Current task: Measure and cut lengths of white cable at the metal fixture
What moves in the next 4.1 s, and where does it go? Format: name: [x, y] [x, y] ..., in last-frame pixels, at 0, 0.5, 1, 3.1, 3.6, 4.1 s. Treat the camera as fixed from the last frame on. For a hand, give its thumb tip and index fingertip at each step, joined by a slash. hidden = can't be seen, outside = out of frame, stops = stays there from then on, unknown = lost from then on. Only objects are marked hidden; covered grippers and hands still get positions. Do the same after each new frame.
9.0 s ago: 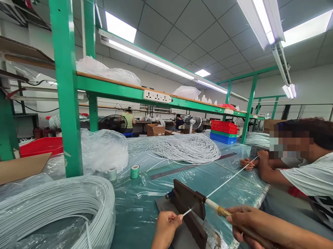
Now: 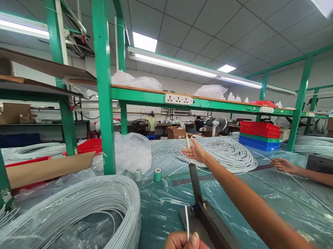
white cable strand: hidden [169, 211] [227, 226] [247, 222] [246, 224] [237, 225]
right hand: [191, 138]/[187, 145] [183, 248]/[173, 234] [238, 192]/[244, 215] unknown

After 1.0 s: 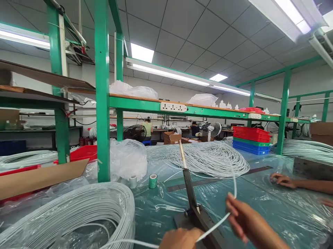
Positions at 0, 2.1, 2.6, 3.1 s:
white cable strand: [216, 225] [236, 223] [235, 224] [228, 227]
left hand: [208, 246]/[209, 238] outside/[203, 237] [209, 238]/outside [204, 239]/outside

